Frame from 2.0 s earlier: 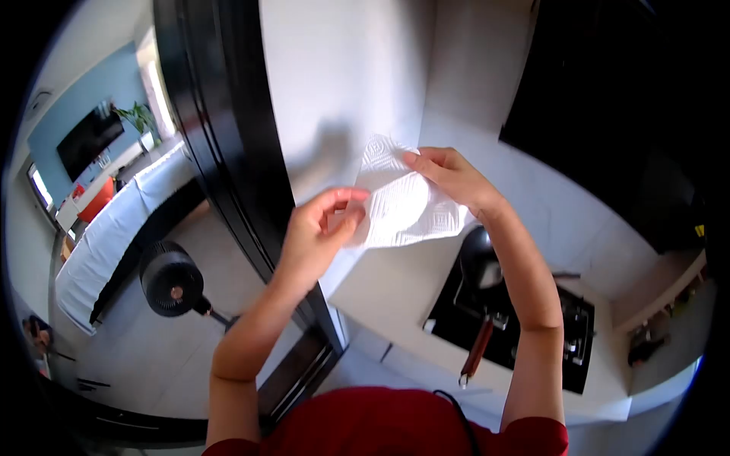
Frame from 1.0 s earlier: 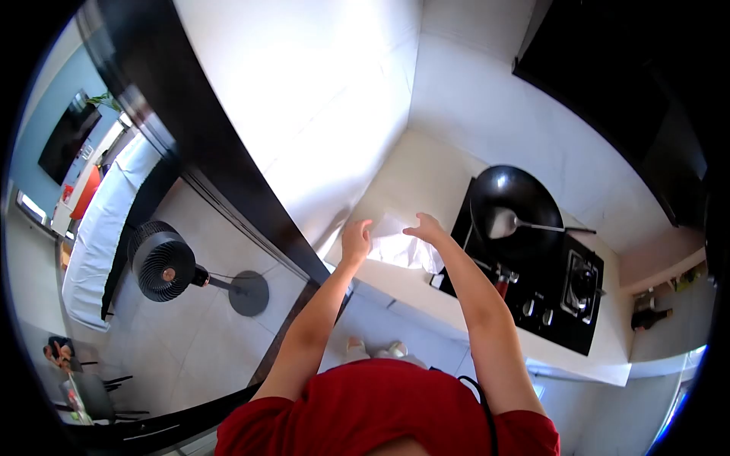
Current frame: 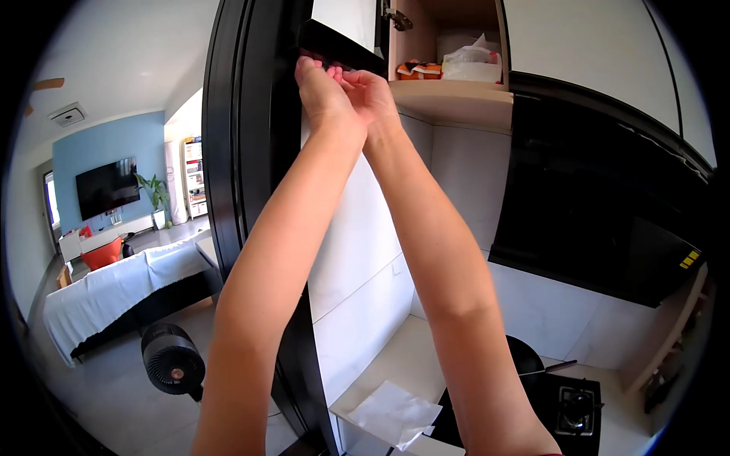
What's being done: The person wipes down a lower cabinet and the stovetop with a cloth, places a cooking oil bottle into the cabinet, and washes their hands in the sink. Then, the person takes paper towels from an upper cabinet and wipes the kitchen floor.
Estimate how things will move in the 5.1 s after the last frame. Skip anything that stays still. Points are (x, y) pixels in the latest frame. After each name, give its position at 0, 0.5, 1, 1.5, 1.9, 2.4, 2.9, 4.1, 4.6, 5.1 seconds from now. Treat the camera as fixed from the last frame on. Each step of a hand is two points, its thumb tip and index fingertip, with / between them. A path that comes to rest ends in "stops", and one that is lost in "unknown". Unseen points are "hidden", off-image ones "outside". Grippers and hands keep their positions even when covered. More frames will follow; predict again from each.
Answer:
white paper towel: (394, 414) (394, 414) (394, 414) (394, 414) (394, 414) (413, 405) (404, 408) outside outside outside
black-trimmed cabinet door: (346, 25) (428, 16) (440, 30) (443, 52) hidden hidden hidden hidden hidden hidden
left hand: (308, 58)/(315, 56) (426, 50)/(437, 43) (462, 89)/(450, 65) (467, 98)/(459, 75) unknown
right hand: (344, 73)/(341, 70) (441, 77)/(441, 49) (475, 87)/(479, 55) (478, 95)/(482, 66) unknown

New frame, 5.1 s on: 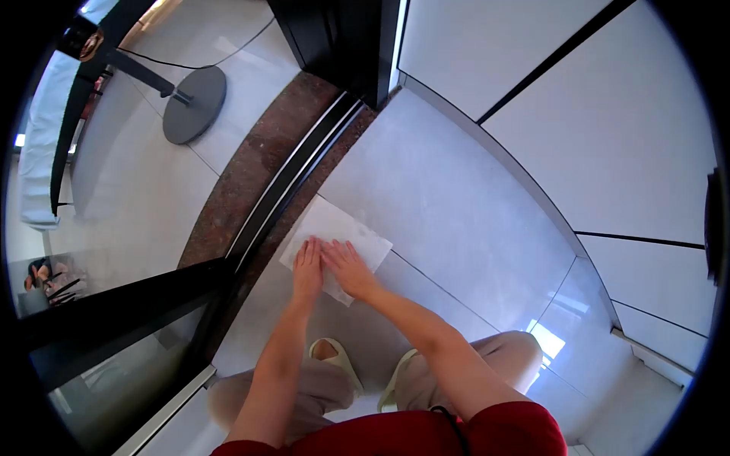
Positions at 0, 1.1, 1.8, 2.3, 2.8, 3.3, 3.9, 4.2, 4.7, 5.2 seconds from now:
white paper towel: (336, 242) (485, 244) (394, 145) (539, 234) (410, 199) (519, 238) (528, 253) (440, 167) (562, 268) (548, 257)
left hand: (321, 260)/(324, 243) (479, 244)/(486, 231) (370, 174)/(374, 154) (353, 200)/(359, 185) (381, 182)/(390, 168) (364, 178)/(378, 166) (363, 175)/(386, 165) (374, 201)/(396, 192) (338, 211)/(357, 198) (510, 239)/(529, 223)
right hand: (336, 270)/(325, 253) (475, 253)/(484, 242) (387, 152)/(391, 134) (532, 231)/(539, 224) (400, 206)/(400, 186) (497, 246)/(508, 229) (502, 251)/(516, 238) (426, 192)/(428, 174) (551, 255)/(559, 246) (526, 265)/(535, 250)

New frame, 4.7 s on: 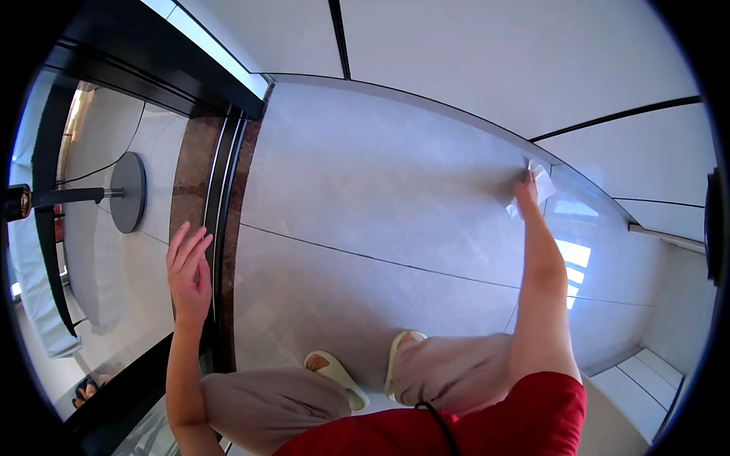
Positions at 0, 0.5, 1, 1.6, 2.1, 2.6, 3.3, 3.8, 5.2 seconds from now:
white paper towel: (535, 187) (508, 182) (531, 164) (470, 140) (535, 167) (549, 169) (598, 205) (550, 225) (567, 274)
left hand: (198, 256)/(208, 237) (409, 194)/(426, 165) (483, 166)/(508, 143) (458, 152)/(468, 134) (531, 179)/(536, 172) (547, 158)/(549, 157) (535, 194)/(534, 191) (563, 197)/(552, 202) (555, 244)/(544, 241)
right hand: (516, 177)/(523, 162) (487, 201)/(490, 179) (532, 198)/(530, 173) (461, 161)/(461, 141) (534, 180)/(535, 173) (553, 162)/(550, 159) (584, 227)/(587, 216) (555, 228)/(548, 221) (563, 281)/(565, 278)

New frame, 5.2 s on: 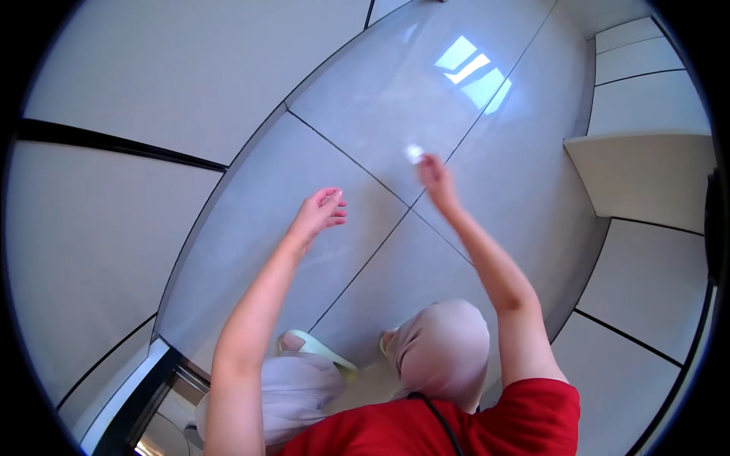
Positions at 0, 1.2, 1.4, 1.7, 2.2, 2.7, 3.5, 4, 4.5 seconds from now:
white paper towel: (415, 154) outside outside outside outside outside (459, 353) (378, 445) (480, 390)
left hand: (343, 193)/(342, 192) outside/(277, 426) outside unknown
right hand: (421, 165)/(420, 158) outside/(384, 446) outside outside/(607, 424) outside outside (454, 361)/(452, 357) (384, 434)/(386, 438) (467, 395)/(474, 392)

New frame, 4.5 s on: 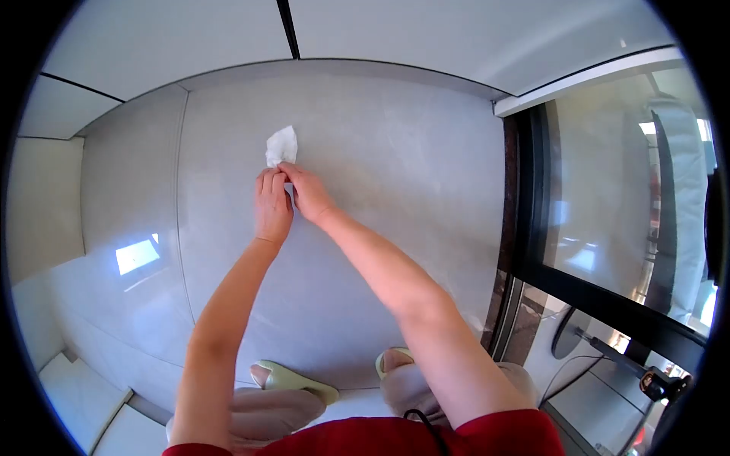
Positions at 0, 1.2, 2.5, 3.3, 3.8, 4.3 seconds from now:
white paper towel: (282, 148) (489, 107) (327, 90) (209, 151) (266, 63) (117, 184)
right hand: (302, 170)/(294, 154) (494, 109)/(495, 102) (310, 97)/(309, 93) (212, 145)/(217, 139) (270, 78)/(276, 61) (145, 144)/(134, 143)

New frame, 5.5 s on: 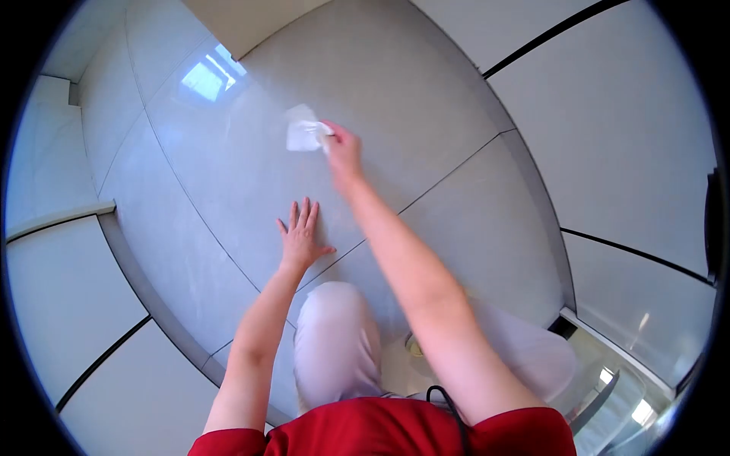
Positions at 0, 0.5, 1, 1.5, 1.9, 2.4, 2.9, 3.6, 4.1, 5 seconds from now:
white paper towel: (306, 131) (478, 132) (306, 111) (286, 119) (474, 121) (449, 146) (455, 122) (343, 140) (360, 143) (317, 153)
left hand: (331, 253)/(315, 204) (286, 218)/(263, 183) (289, 226)/(261, 190) (292, 224)/(264, 185) (292, 224)/(264, 183) unknown
right hand: (326, 138)/(326, 123) (487, 136)/(495, 128) (326, 112)/(330, 108) (302, 112)/(304, 110) (462, 117)/(463, 113) (432, 140)/(431, 140) (451, 128)/(451, 125) (350, 140)/(350, 145) (359, 150)/(360, 147) (325, 149)/(326, 149)

